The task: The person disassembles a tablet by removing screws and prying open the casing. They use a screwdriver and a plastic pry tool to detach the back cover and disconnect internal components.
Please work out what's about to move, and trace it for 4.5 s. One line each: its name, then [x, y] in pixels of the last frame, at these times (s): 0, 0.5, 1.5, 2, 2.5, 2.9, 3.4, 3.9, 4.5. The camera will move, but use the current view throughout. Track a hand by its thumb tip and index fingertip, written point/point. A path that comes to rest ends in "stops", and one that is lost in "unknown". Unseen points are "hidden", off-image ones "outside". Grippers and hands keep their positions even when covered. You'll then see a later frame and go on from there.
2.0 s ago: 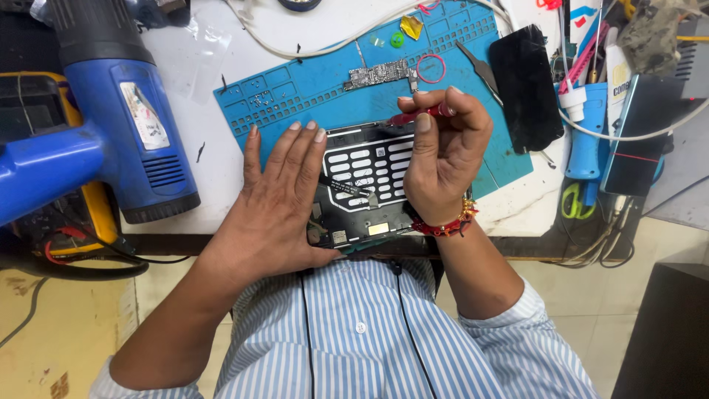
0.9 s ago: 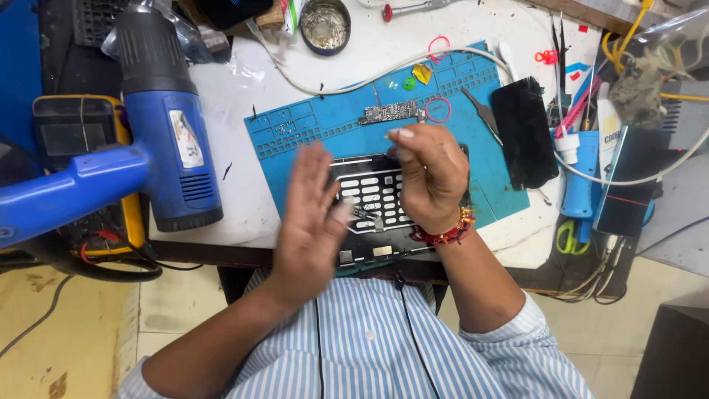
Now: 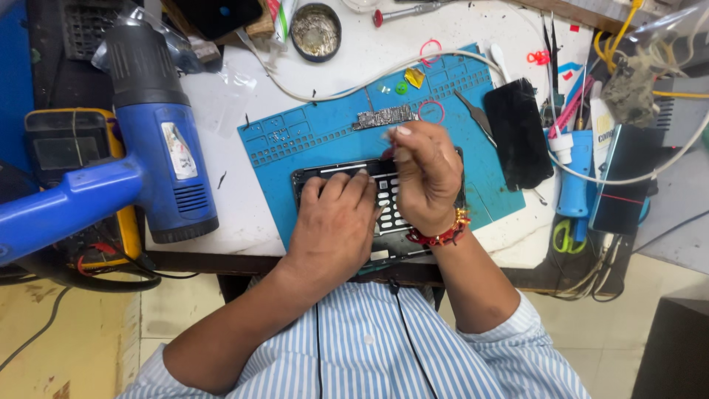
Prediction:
red precision screwdriver: [391, 150] [387, 145] [408, 141] [502, 145] [486, 140] [474, 138] [483, 129] stops
left hand: [377, 213]/[373, 181] [373, 216]/[369, 180] [378, 206]/[372, 176] [392, 228]/[383, 195] [390, 231]/[382, 193] [388, 229]/[382, 192] stops
right hand: [401, 146]/[395, 132] [400, 149]/[392, 130] [425, 138]/[445, 104] [515, 146]/[546, 129] [500, 137]/[517, 119] [487, 128]/[498, 114] [502, 123]/[510, 102] [506, 125]/[512, 98] [507, 132]/[515, 111]

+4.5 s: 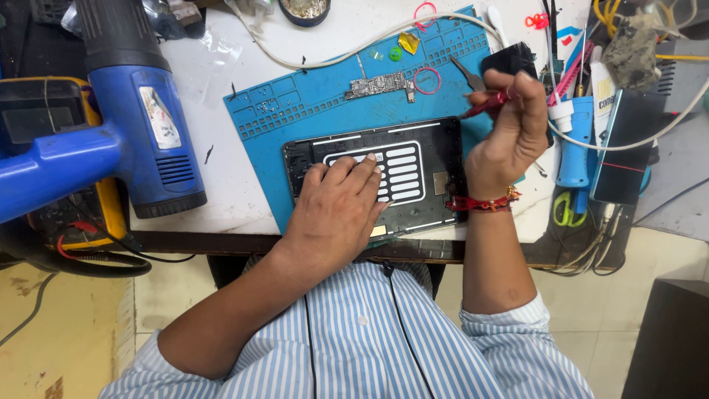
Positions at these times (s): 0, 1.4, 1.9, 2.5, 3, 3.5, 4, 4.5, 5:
red precision screwdriver: [487, 104] [484, 101] [495, 103] [371, 120] [358, 126] [344, 131] [330, 137] [324, 130] [329, 120]
left hand: [383, 206]/[377, 170] [380, 204]/[376, 170] [381, 203]/[377, 174] [324, 185]/[318, 170] [325, 187]/[319, 172] [323, 188]/[319, 174] [268, 114]/[247, 80] [329, 183]/[319, 152] [325, 182]/[317, 150]
right hand: [510, 106]/[519, 82] [501, 97]/[525, 70] [514, 93]/[556, 66] [380, 122]/[401, 91] [327, 136]/[336, 123] [319, 159]/[311, 151] [339, 133]/[324, 115] [334, 125]/[323, 104] [326, 131]/[322, 108]

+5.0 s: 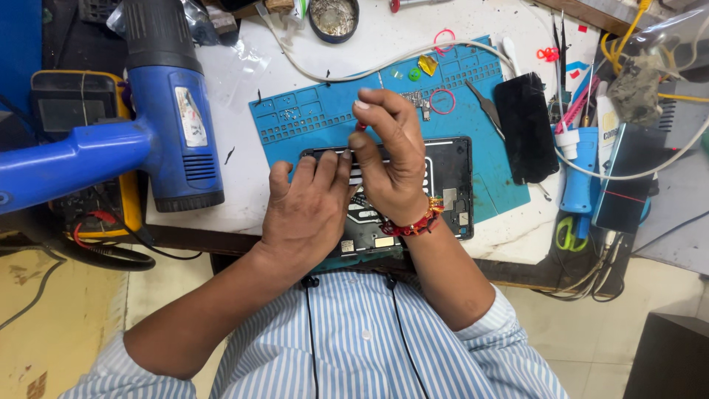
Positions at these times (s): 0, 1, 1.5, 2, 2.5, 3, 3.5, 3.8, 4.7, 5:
red precision screwdriver: [360, 124] [353, 130] [357, 118] [360, 120] [365, 126] [413, 131] [449, 159] [422, 184] [342, 198] [337, 217]
left hand: [345, 185]/[341, 155] [349, 187]/[341, 155] [350, 187]/[343, 155] [351, 184]/[343, 155] [351, 185]/[350, 156] [354, 153]/[347, 149] [349, 146]/[343, 145] [347, 147]/[342, 144] [278, 179]/[285, 145] [276, 218]/[286, 194]
right hand: [356, 135]/[357, 111] [360, 126]/[347, 107] [357, 128]/[353, 100] [356, 121]/[355, 96] [377, 119]/[380, 93] [427, 133]/[452, 109] [462, 162]/[493, 142] [435, 184]/[463, 160] [354, 201]/[363, 178] [348, 218]/[353, 199]

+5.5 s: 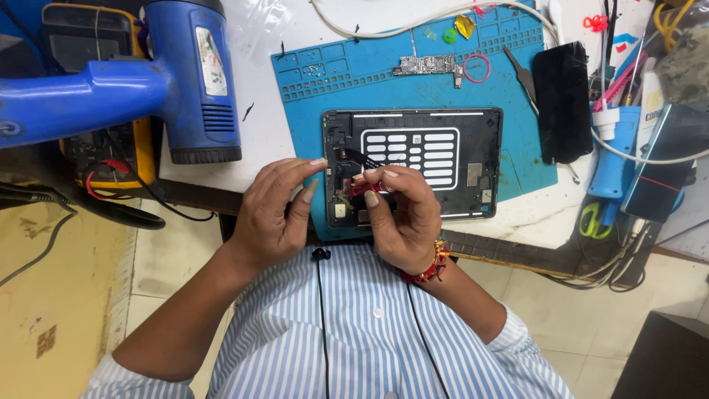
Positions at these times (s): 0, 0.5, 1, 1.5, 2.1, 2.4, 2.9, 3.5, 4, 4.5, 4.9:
red precision screwdriver: [363, 188] [379, 191] [392, 191] [390, 199] [383, 202] [382, 204] [359, 204] [358, 196] [361, 193] [364, 190] [367, 187]
black opened tablet: [411, 166] [411, 166] [416, 163] [439, 148] stops
left hand: [312, 187]/[320, 164] [332, 208]/[330, 197] [345, 232]/[332, 176] [365, 215]/[352, 164] [367, 214]/[352, 165] [366, 213]/[352, 165] [357, 202]/[352, 163] [357, 205]/[350, 165] [359, 205]/[349, 166] [356, 208]/[352, 166] [367, 210]/[353, 167]
right hand: [374, 195]/[384, 175] [395, 198]/[415, 178] [406, 197]/[427, 179] [402, 203]/[422, 187] [376, 210]/[398, 206] [370, 211]/[394, 207] [342, 217]/[337, 219] [349, 216]/[354, 210] [352, 207]/[348, 203] [351, 205]/[346, 202] [369, 191]/[373, 182]

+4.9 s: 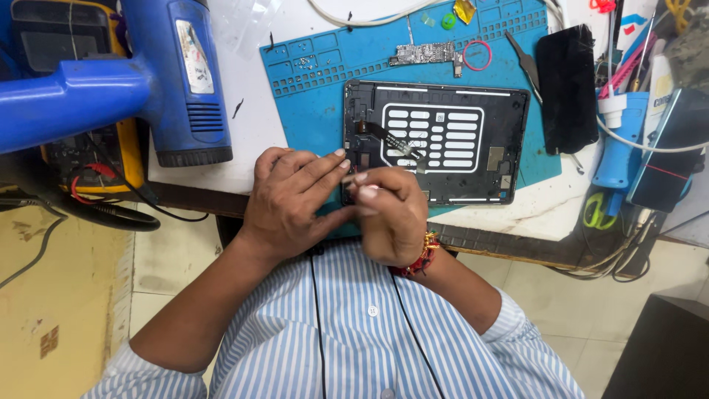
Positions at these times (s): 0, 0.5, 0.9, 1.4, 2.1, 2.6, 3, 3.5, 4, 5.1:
red precision screwdriver: [357, 188] [406, 152] [392, 57] [375, 61] hidden hidden hidden hidden hidden [453, 61]
left hand: [358, 210]/[343, 166] [345, 184]/[344, 177] [350, 174]/[346, 164] [351, 170]/[346, 160] [317, 65]/[303, 44] [358, 118]/[338, 115] [355, 120]/[346, 111] [359, 119]/[344, 111] [358, 119]/[342, 113] [356, 108]/[352, 106]
right hand: [360, 191]/[363, 184] [421, 157]/[448, 129] [400, 57]/[423, 25] [372, 63]/[388, 33] [356, 65]/[344, 33] [353, 78]/[345, 49] [356, 57]/[350, 23] [353, 59]/[351, 21] [354, 52]/[348, 16] [472, 64]/[513, 26]

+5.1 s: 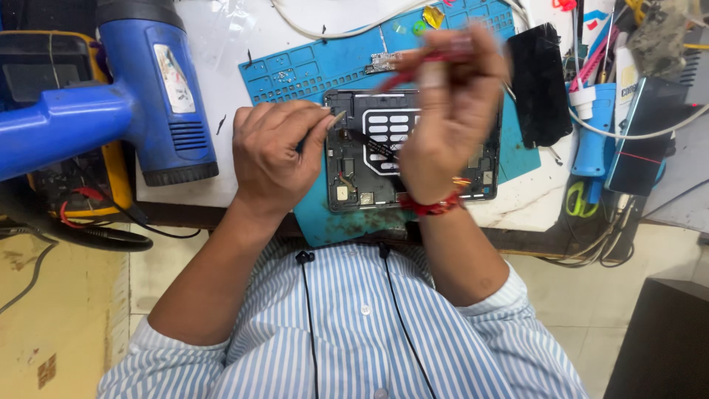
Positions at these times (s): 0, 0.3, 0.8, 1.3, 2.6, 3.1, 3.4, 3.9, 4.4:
red precision screwdriver: [419, 67] [486, 83] [431, 72] [491, 61] [348, 47] [454, 130] [517, 179] [619, 259] [511, 204]
black opened tablet: [412, 150] [412, 150] [412, 150] [412, 150] [412, 150] [405, 144] [406, 147] [406, 151] [397, 154]
left hand: [331, 117]/[328, 115] [338, 126]/[332, 122] [337, 126]/[329, 124] [334, 127]/[329, 125] [265, 95]/[263, 45] [368, 181]/[362, 125] [377, 180]/[367, 156] [405, 217]/[414, 97] [407, 220]/[417, 91]
right hand: [437, 69]/[471, 31] [453, 88]/[485, 41] [420, 87]/[425, 47] [455, 72]/[479, 60] [320, 63]/[325, 53] [637, 192]/[655, 187] [604, 213]/[615, 209] [565, 211]/[567, 208] [494, 201]/[485, 187]

